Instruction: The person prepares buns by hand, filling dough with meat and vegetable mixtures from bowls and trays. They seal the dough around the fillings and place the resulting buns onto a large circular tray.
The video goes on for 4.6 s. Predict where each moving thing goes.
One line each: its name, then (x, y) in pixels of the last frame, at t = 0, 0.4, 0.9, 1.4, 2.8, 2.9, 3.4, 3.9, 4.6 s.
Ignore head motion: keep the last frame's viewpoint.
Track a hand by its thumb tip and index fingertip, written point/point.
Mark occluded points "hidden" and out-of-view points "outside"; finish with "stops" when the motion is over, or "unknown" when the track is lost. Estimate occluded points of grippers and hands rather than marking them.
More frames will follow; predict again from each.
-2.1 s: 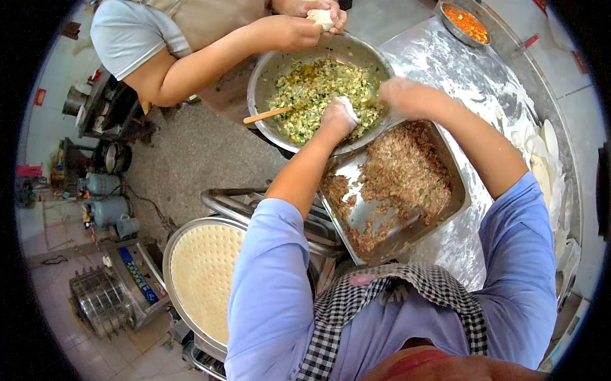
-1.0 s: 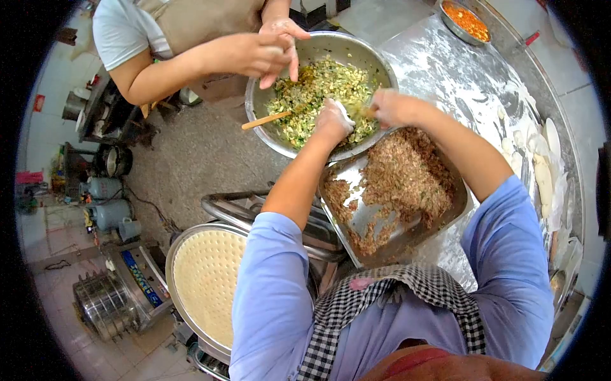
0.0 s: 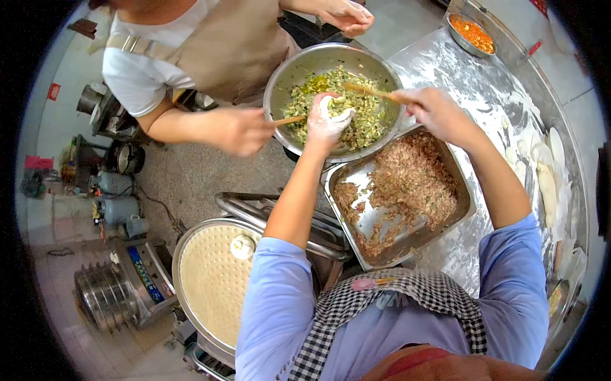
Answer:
wooden filling spatula: (374, 92) (383, 95) (365, 121) (407, 181) (417, 201) stops
dough bun with zucchini filling: (336, 109) (343, 119) (342, 130) (328, 142) (364, 349) (355, 355) (267, 359) (258, 361) (245, 341)
left hand: (353, 114)/(337, 97) (357, 126)/(341, 102) (363, 151)/(358, 119) (338, 155)/(337, 133) (359, 358)/(369, 347) (342, 363)/(358, 354) (255, 374)/(254, 359) (233, 357)/(252, 353) (214, 367)/(214, 353)
right hand: (410, 108)/(393, 98) (391, 131)/(386, 122) (399, 141)/(381, 121) (414, 172)/(407, 156) (379, 346)/(369, 342) (369, 336)/(359, 332) (276, 361)/(277, 358) (256, 373)/(248, 367) (351, 270)/(349, 253)

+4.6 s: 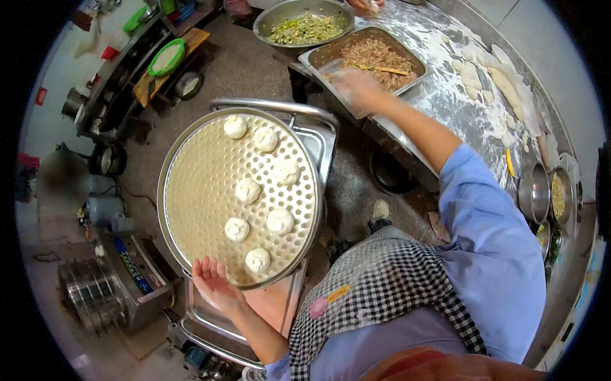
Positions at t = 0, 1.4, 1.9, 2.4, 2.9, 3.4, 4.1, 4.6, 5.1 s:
wooden filling spatula: (380, 69) (500, 228) (509, 231) (518, 231) (515, 230) (512, 205) (554, 279) (541, 293) (541, 300)
dough bun with chive filling: hidden (517, 121) (526, 134) (487, 180) (482, 177) (477, 174) (539, 237) (552, 271) (538, 281)
left hand: (195, 276)/(197, 260) (513, 122)/(513, 115) (525, 137)/(526, 132) (485, 181)/(488, 177) (489, 179)/(494, 160) (477, 170)/(472, 165) (539, 241)/(538, 239) (550, 276)/(553, 269) (535, 287)/(537, 283)
right hand: (339, 91)/(334, 82) (496, 238)/(497, 236) (508, 246)/(509, 241) (516, 246)/(517, 239) (514, 244)/(511, 239) (509, 217)/(504, 217) (547, 285)/(547, 284) (537, 300)/(535, 300) (537, 305)/(535, 303)

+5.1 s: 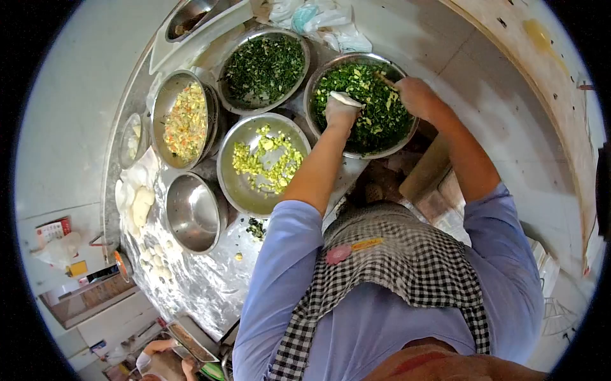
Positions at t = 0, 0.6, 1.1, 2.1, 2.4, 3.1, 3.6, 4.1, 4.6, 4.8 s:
wooden filling spatula: (390, 83) (377, 118) (368, 118) (376, 79) (377, 84) (364, 116) (386, 108) stops
dough bun with chive filling: (346, 100) (356, 107) (353, 106) (328, 100) (332, 107) (348, 134) (319, 155) (223, 276) (247, 337) (273, 359)
left hand: (359, 105)/(349, 102) (363, 120)/(345, 99) (362, 115)/(341, 97) (346, 106)/(327, 89) (346, 112)/(330, 91) (357, 130)/(352, 117) (336, 167)/(308, 133) (222, 290)/(209, 282) (229, 350)/(234, 345) (265, 375)/(264, 372)
right hand: (402, 95)/(399, 94) (391, 126)/(386, 126) (382, 125)/(378, 127) (407, 116)/(393, 105) (385, 118)/(379, 108) (399, 122)/(384, 110) (332, 158)/(322, 146) (216, 300)/(207, 300) (212, 319)/(212, 319) (246, 328)/(247, 327)

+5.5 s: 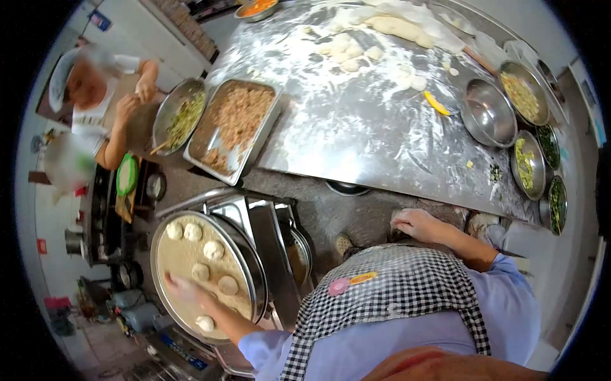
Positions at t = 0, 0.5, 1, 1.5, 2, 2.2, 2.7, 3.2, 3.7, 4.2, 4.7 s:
dough bun with mixed vegetable filling: hidden (385, 49) (388, 83) (398, 101) (409, 122) (414, 131) (407, 120) (406, 127) (413, 129) (419, 131) (514, 163)
small white dough ball: (418, 83) (418, 83) (418, 83) (418, 83) (418, 83) (418, 83) (399, 106) (369, 95) stops
left hand: (174, 274)/(167, 271) (393, 70)/(389, 56) (383, 91)/(380, 81) (404, 114)/(392, 95) (411, 139)/(409, 124) (408, 132)/(402, 119) (414, 97)/(403, 82) (385, 70)/(367, 65) (424, 134)/(417, 114) (410, 132)/(404, 132) (504, 161)/(503, 160)
right hand: (399, 226)/(395, 223) (475, 189)/(470, 187) (479, 154)/(474, 154) (465, 161)/(459, 160) (460, 142)/(456, 141) (438, 94)/(434, 91) (409, 87)/(405, 85) (405, 129)/(401, 125) (445, 138)/(444, 132) (440, 142)/(437, 143) (540, 183)/(537, 183)

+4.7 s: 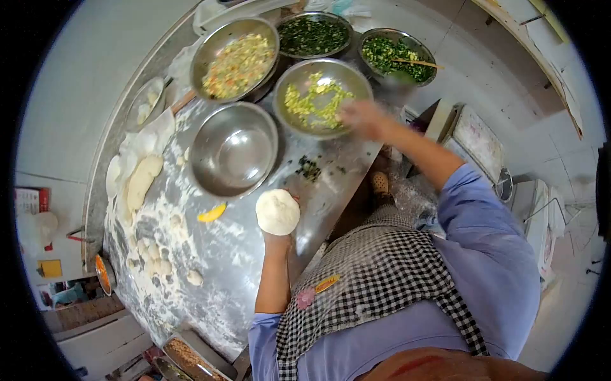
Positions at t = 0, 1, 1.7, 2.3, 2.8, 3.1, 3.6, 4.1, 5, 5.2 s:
wooden filling spatula: (416, 63) (428, 55) (369, 42) (248, 55) (245, 61) (245, 60) (247, 57) (246, 64) (221, 32) (238, 39)
dough bun with mixed vegetable filling: (278, 211) (324, 90) (242, 119) (211, 82) (229, 65) (231, 69) (230, 68) (232, 67) (208, 64) (203, 61)
left hand: (280, 200)/(281, 191) (336, 98)/(324, 95) (268, 118)/(259, 116) (228, 80)/(223, 82) (244, 66)/(224, 73) (247, 70)/(226, 77) (248, 70)/(226, 73) (248, 73)/(226, 71) (227, 65)/(211, 67) (222, 60)/(208, 62)
right hand: (343, 116)/(344, 114) (447, 68)/(441, 69) (395, 54)/(383, 44) (255, 56)/(253, 57) (257, 58)/(256, 60) (263, 44)/(261, 46) (259, 55)/(259, 57) (259, 64)/(259, 65) (252, 34)/(241, 36) (254, 48)/(254, 44)

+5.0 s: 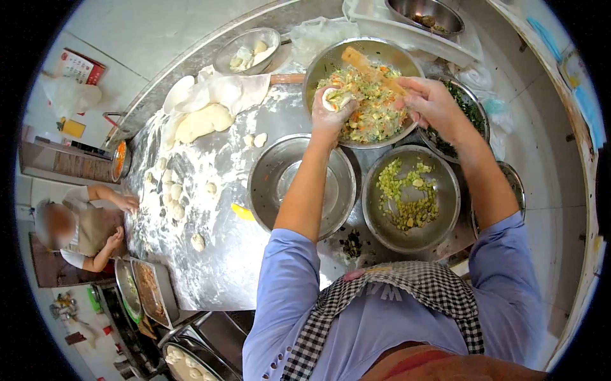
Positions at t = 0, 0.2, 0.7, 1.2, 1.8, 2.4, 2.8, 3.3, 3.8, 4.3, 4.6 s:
wooden filling spatula: (375, 73) (386, 89) (340, 80) (353, 72) (359, 100) (348, 142) (335, 187) (311, 266) hidden hidden hidden
dough bun with mixed vegetable filling: (336, 99) (333, 100) (347, 104) (330, 98) (320, 100) (315, 165) (282, 246) (250, 309) (209, 355) (201, 359) (196, 353)
left hand: (355, 104)/(338, 89) (353, 102)/(338, 86) (365, 126)/(356, 89) (343, 106)/(339, 91) (332, 105)/(323, 90) (330, 170)/(318, 145) (310, 264)/(274, 210) (271, 308)/(238, 283) (217, 355)/(188, 340) (198, 359)/(193, 350) (197, 353)/(190, 346)
right hand: (406, 105)/(393, 92) (395, 113)/(397, 105) (377, 101)/(365, 84) (398, 93)/(381, 83) (397, 103)/(397, 108) (341, 154)/(334, 143) (296, 240)/(288, 228) (252, 308)/(244, 304) (209, 358)/(204, 353) (198, 360)/(196, 355) (190, 354)/(188, 351)

